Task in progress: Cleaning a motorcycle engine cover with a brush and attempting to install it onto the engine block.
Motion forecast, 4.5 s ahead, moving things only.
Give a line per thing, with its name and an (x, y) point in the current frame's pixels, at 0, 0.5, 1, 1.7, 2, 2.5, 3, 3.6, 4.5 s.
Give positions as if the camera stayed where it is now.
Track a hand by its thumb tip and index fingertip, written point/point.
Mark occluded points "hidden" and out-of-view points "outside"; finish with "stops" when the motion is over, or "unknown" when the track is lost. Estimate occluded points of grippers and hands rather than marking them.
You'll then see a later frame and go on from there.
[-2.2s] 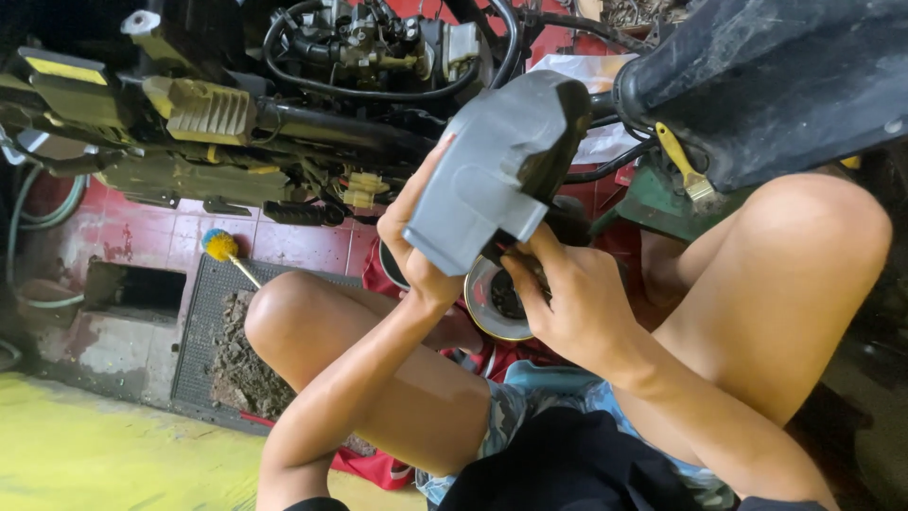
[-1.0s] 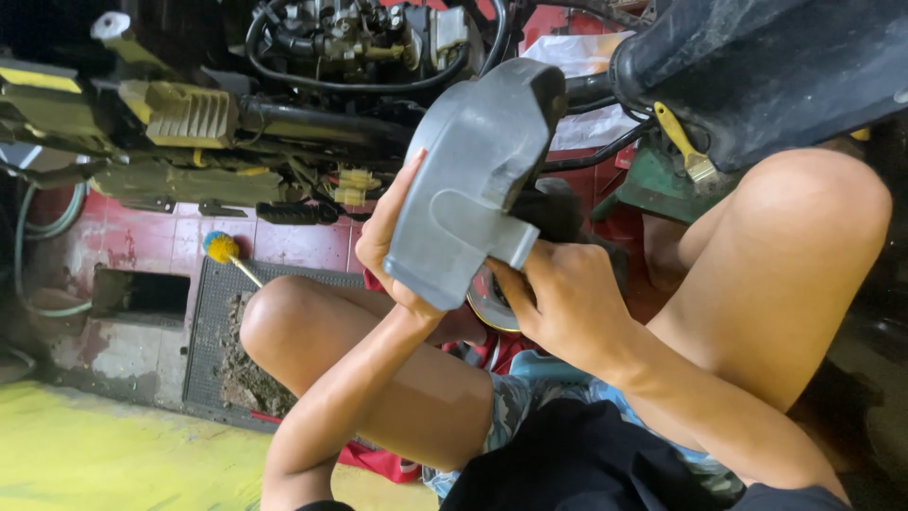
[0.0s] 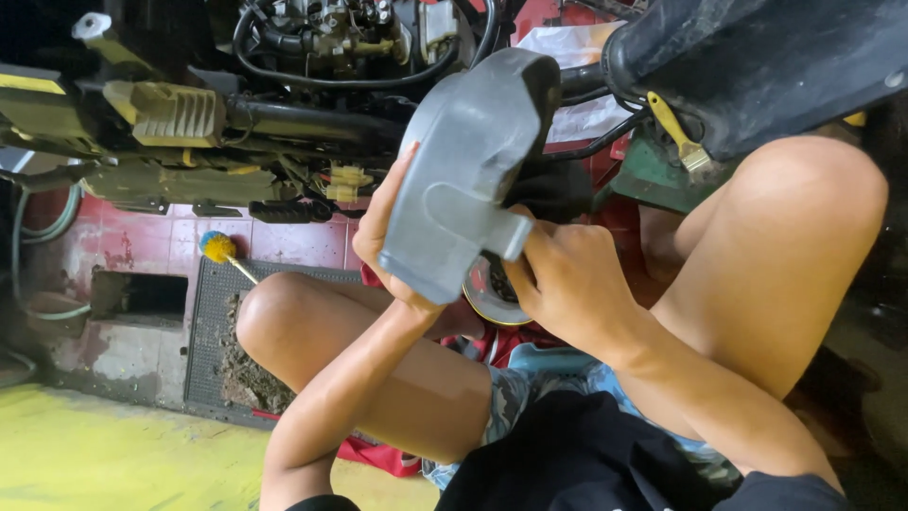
dark cleaning rag: (549, 193) (537, 198) (555, 201) (531, 210) (526, 217) (544, 205) (544, 208) (528, 234) (508, 247)
left hand: (432, 223)/(417, 151) (425, 215)/(409, 144) (416, 210)/(399, 136) (426, 203)/(416, 133) (429, 200)/(421, 133) (436, 211)/(420, 143) (431, 215)/(414, 146) (441, 208)/(430, 133) (434, 213)/(425, 148)
right hand: (506, 244)/(506, 232) (482, 256)/(492, 261) (523, 240)/(533, 231) (512, 241)/(510, 231) (500, 252)/(500, 239) (489, 260)/(492, 247) (510, 253)/(513, 246) (532, 234)/(535, 218) (519, 250)/(510, 234)

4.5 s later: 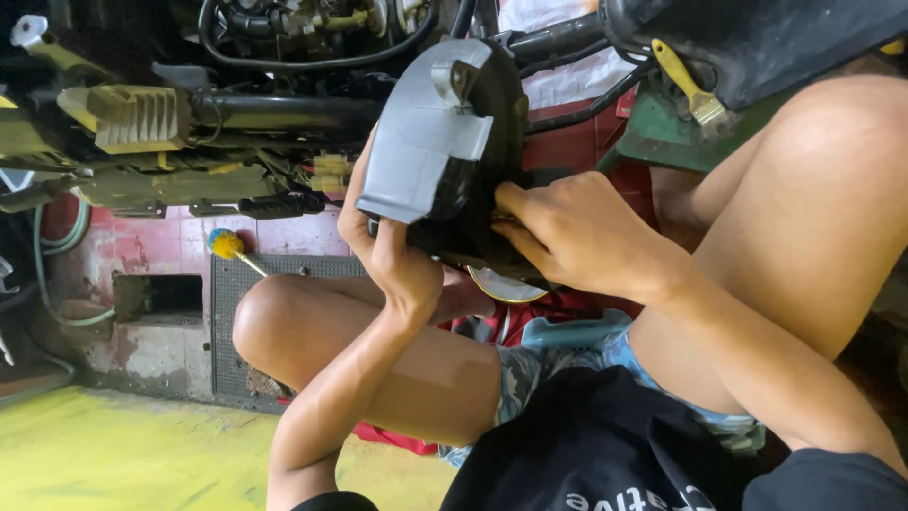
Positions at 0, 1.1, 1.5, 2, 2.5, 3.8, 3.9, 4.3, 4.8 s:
gray plastic engine cover: (441, 141) (442, 143) (462, 133) (464, 144) (461, 148) (415, 121) (402, 122) (368, 126) (383, 133)
dark cleaning rag: (497, 220) (503, 223) (511, 215) (517, 211) (498, 219) (501, 215) (496, 220) (484, 229) (475, 235)
left hand: (407, 192)/(391, 122) (415, 197)/(392, 115) (428, 194)/(412, 113) (427, 192)/(418, 118) (432, 200)/(425, 120) (383, 188)/(356, 99) (370, 187)/(341, 101) (340, 180)/(308, 102) (362, 188)/(330, 106)
right hand: (509, 222)/(498, 206) (517, 211)/(531, 200) (521, 215)/(524, 203) (511, 222)/(513, 216) (502, 225)/(508, 219) (525, 175)/(541, 163) (523, 174)/(536, 162) (515, 172)/(519, 160) (516, 176)/(530, 170)

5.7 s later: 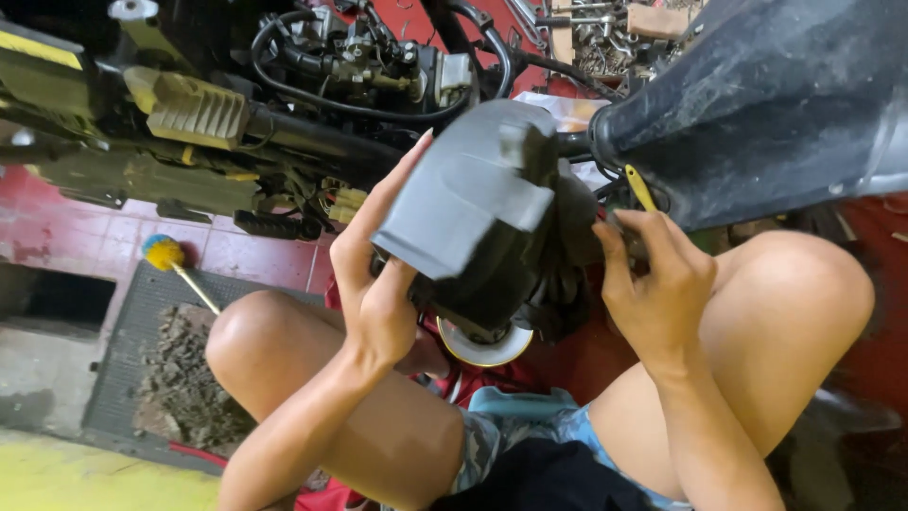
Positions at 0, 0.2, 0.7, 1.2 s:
dark cleaning rag: (565, 255) (520, 276) hidden hidden
thin red-shafted tool: (621, 231) (616, 236) (642, 253) (627, 254)
left hand: (427, 248)/(429, 144) (427, 268)/(438, 158) (419, 278)/(441, 168) (425, 246)/(432, 154)
right hand: (600, 222)/(613, 221) (608, 239)/(612, 217) (610, 272)/(609, 228) (593, 246)/(607, 239)

